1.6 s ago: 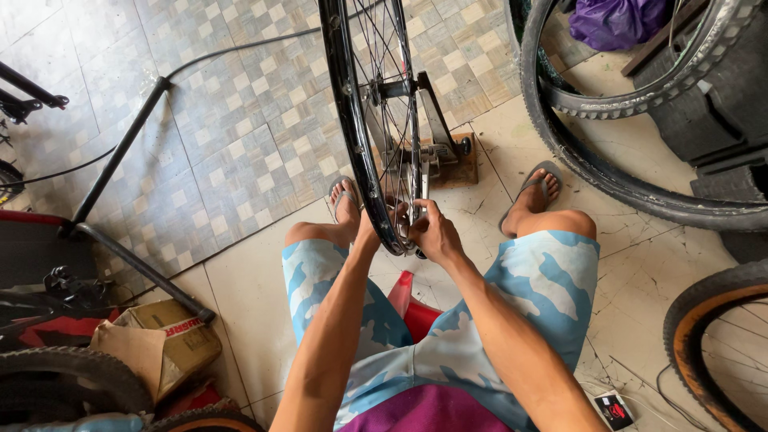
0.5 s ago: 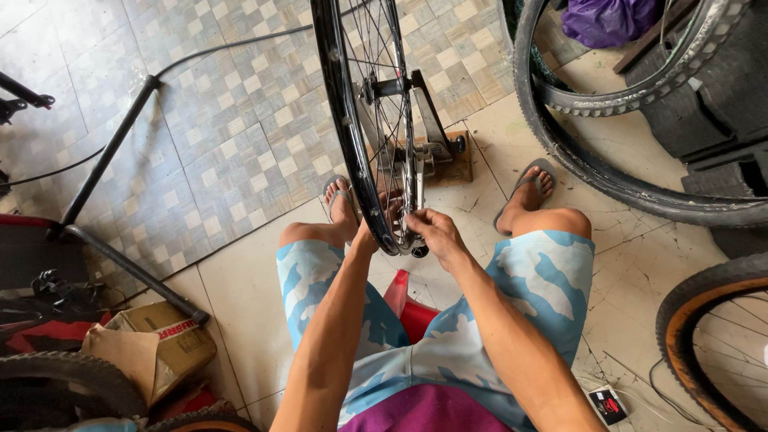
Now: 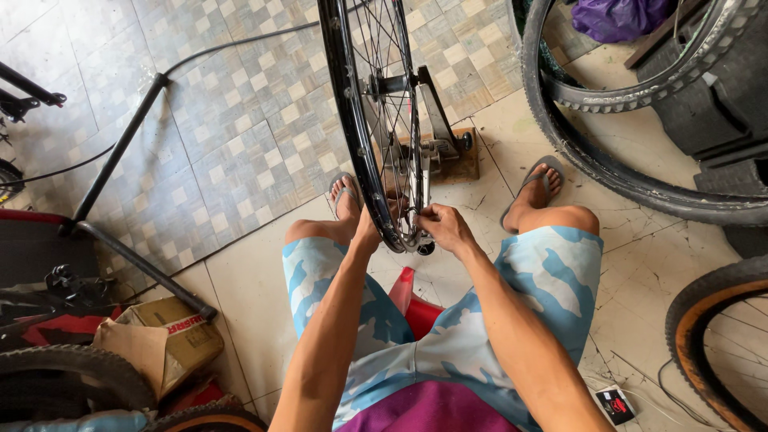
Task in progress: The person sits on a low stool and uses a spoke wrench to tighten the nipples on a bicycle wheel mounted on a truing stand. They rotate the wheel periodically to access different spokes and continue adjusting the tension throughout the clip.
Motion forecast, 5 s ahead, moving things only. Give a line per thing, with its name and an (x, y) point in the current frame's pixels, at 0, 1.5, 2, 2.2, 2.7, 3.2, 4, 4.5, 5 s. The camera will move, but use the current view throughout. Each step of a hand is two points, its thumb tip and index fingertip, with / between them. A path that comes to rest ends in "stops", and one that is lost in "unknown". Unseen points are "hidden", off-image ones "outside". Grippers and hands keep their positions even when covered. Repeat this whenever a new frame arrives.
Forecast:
left hand: (402, 202)/(401, 207) (412, 214)/(395, 216) (410, 219)/(401, 216) (407, 210)/(391, 216) (405, 201)/(393, 213) (393, 195)/(398, 190) (407, 206)/(401, 205) stops
right hand: (416, 219)/(419, 221) (411, 226)/(411, 199) (417, 229)/(418, 192) (409, 229)/(417, 193) (410, 229)/(415, 198) (411, 218)/(410, 223) (412, 220)/(410, 217) stops

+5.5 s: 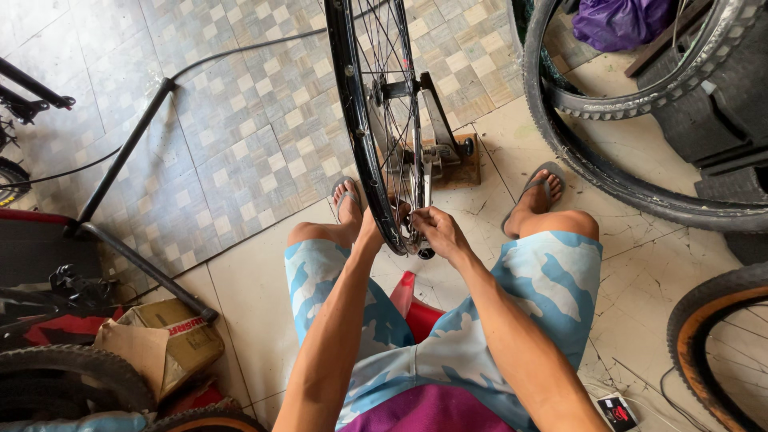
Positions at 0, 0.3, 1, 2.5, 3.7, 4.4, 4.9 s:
small metal spoke wrench: (409, 221) (410, 221) (409, 223) (413, 218) (411, 220) (433, 199) (412, 221)
left hand: (408, 206)/(399, 211) (401, 201)/(399, 207) (408, 202)/(405, 201) (407, 218)/(396, 216) (403, 213)/(398, 211) (392, 199)/(398, 199) (409, 208)/(403, 207)
right hand: (412, 217)/(409, 216) (412, 224)/(407, 221) (414, 220)/(411, 226) (410, 226)/(412, 204) (410, 233)/(418, 198) (434, 200)/(432, 203) (414, 222)/(416, 226)

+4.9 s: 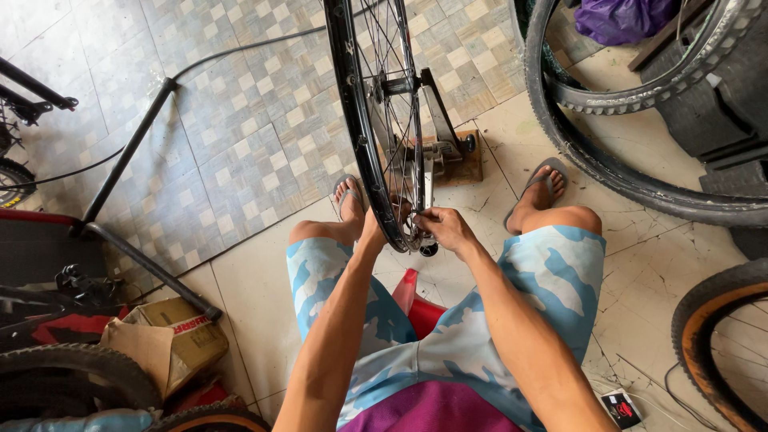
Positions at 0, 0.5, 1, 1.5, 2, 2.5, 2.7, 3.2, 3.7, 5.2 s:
small metal spoke wrench: (413, 220) (413, 217) (412, 214) (410, 216) (409, 218) (411, 218) (412, 219) (407, 222) (430, 198) (413, 215)
left hand: (409, 207)/(404, 206) (408, 203)/(397, 205) (408, 201)/(399, 208) (412, 218)/(412, 209) (415, 213)/(406, 213) (413, 212)/(395, 220) (414, 213)/(394, 222) (390, 195)/(396, 200) (403, 204)/(403, 202) (403, 209)/(402, 205)
right hand: (415, 220)/(417, 224) (413, 220)/(413, 212) (417, 217)/(423, 211) (414, 222)/(416, 203) (415, 226)/(419, 199) (414, 231)/(419, 195) (413, 229)/(422, 196) (412, 226)/(409, 207) (427, 200)/(427, 204) (416, 210)/(414, 214)

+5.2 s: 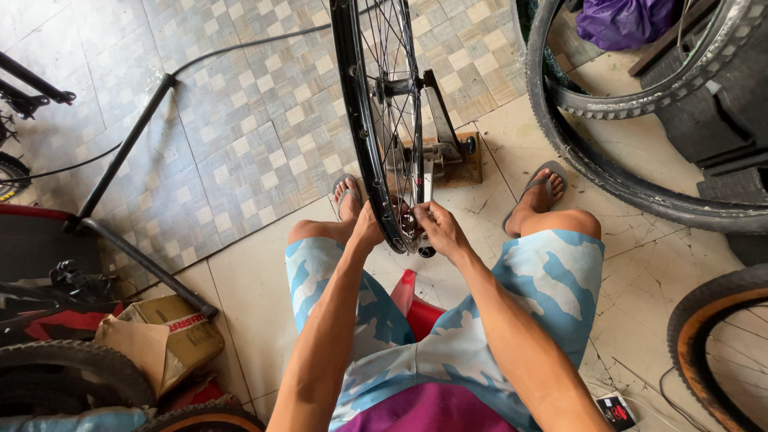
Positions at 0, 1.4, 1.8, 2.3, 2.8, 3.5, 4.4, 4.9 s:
small metal spoke wrench: (412, 216) (411, 223) (408, 220) (431, 202) (409, 223) stops
left hand: (402, 210)/(400, 206) (399, 213)/(398, 210) (401, 204)/(399, 203) (389, 198)/(397, 195) (406, 209)/(403, 209) stops
right hand: (415, 211)/(413, 215) (412, 227)/(416, 219) (411, 218)/(409, 224) (430, 198)/(428, 203) (413, 220)/(414, 222) (415, 213)/(411, 210) (410, 226)/(408, 220) (411, 222)/(409, 223)

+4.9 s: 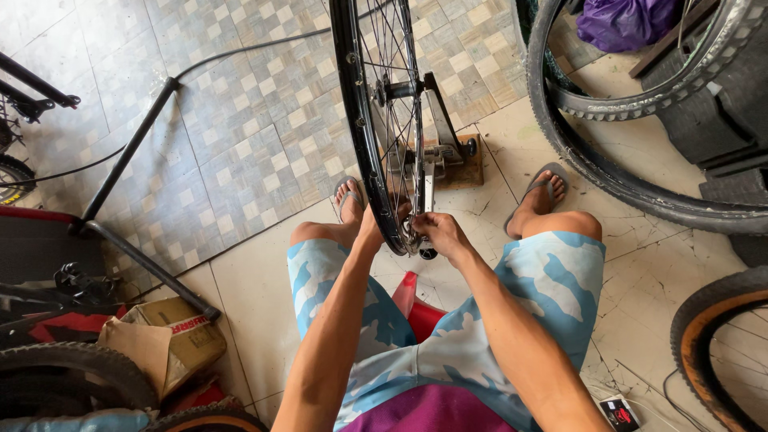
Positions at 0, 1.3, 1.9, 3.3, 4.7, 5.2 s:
small metal spoke wrench: (409, 224) (411, 218) (410, 216) (411, 216) (434, 203) (415, 222)
left hand: (408, 206)/(404, 204) (395, 193)/(401, 198) (406, 205)/(399, 213) (405, 207)/(394, 211) (414, 205)/(411, 210) (411, 208)/(409, 208)
right hand: (413, 223)/(411, 224) (414, 219)/(414, 220) (410, 224)/(411, 219) (406, 226)/(412, 206) (434, 204)/(437, 208) (416, 221)/(417, 223)

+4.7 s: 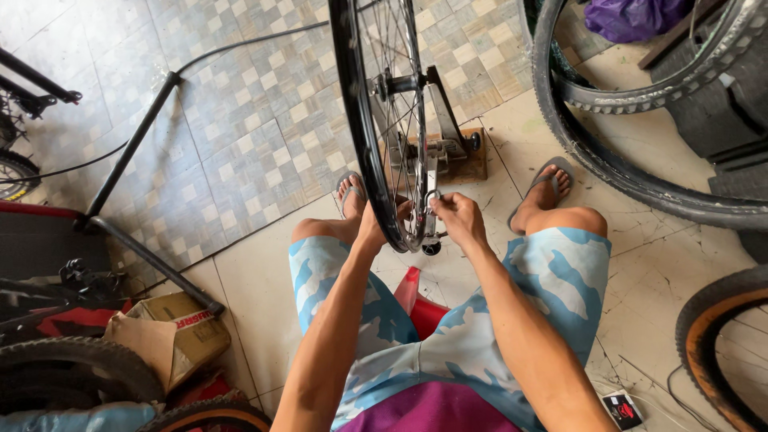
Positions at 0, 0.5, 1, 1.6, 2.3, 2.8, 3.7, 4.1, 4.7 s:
black spoked bicycle wheel without tire: (380, 96) (374, 95) (375, 96) (372, 96) (379, 97) (395, 98) (443, 99) (441, 100) (405, 93)
small metal spoke wrench: (432, 199) (414, 218) (410, 216) (413, 215) (412, 219) (421, 215) (497, 206) (494, 211) hidden
left hand: (412, 202)/(409, 207) (409, 204)/(408, 205) (408, 203)/(403, 206) (409, 202)/(406, 205) (414, 208)/(396, 221) (417, 209)/(407, 216) (418, 183)/(422, 177) (415, 175)/(417, 185) (334, 144)/(357, 157)
right hand: (432, 200)/(435, 205) (415, 218)/(416, 220) (416, 225)/(414, 216) (416, 218)/(424, 210) (412, 226)/(416, 206) (423, 221)/(423, 215) (502, 201)/(494, 195) (499, 209)/(493, 195) (476, 210)/(475, 225)

